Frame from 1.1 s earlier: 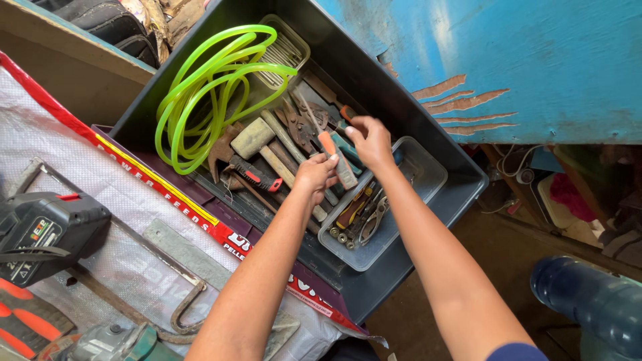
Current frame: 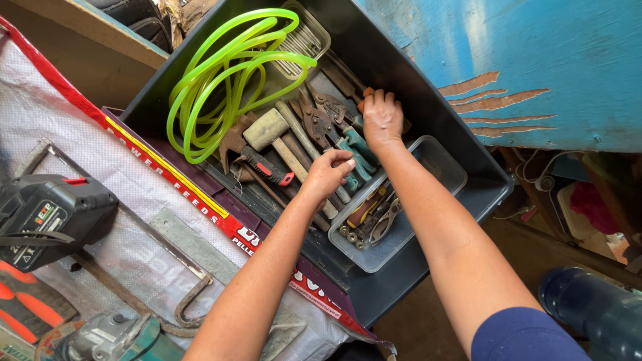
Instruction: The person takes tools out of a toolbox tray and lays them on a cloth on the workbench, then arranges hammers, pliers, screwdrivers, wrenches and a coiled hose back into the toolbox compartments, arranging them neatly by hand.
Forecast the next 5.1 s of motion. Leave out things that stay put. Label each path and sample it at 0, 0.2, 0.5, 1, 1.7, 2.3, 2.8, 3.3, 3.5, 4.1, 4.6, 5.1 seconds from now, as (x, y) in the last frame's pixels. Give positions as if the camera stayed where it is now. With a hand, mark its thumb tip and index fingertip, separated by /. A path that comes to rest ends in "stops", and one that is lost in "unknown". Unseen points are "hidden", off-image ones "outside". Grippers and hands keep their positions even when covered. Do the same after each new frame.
thin file with orange and grey handle: (5, 294) (5, 294) (5, 294) (5, 294) (5, 294) (21, 314) (67, 273) (35, 314) (3, 355) outside (102, 293) (201, 227)
flat file with orange and grey handle: (15, 272) (15, 272) (15, 272) (15, 272) (15, 272) (43, 294) (87, 257) (13, 322) outside outside (167, 345) (243, 284)
orange-handled chisel: (367, 93) (369, 92) (374, 97) (374, 139) stops
left hand: (354, 162)/(352, 155) (351, 166)/(350, 159) (341, 175)/(333, 164) (298, 228)/(269, 183) (116, 354)/(29, 336) outside (52, 327)/(45, 323) outside/(38, 360) outside outside outside (219, 359)/(194, 311)
right hand: (365, 104)/(371, 101) (370, 110)/(373, 99) (380, 127)/(380, 100) (309, 165)/(331, 128) (72, 341)/(18, 312) outside (78, 323)/(94, 294) outside outside outside outside (188, 337)/(217, 281)

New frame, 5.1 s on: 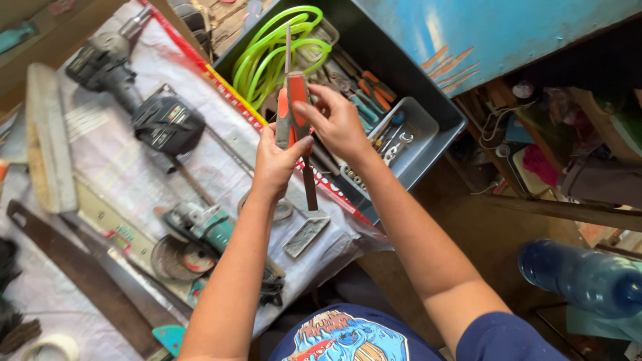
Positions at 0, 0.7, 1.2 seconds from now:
thin file with orange and grey handle: (284, 98) (355, 76) (335, 86)
flat file with orange and grey handle: (304, 143) (373, 106) (371, 79)
left hand: (309, 138)/(291, 124) (365, 105)/(351, 102) (337, 110)/(321, 104)
right hand: (300, 109)/(309, 92) (372, 133)/(376, 131) (379, 89)/(380, 80)

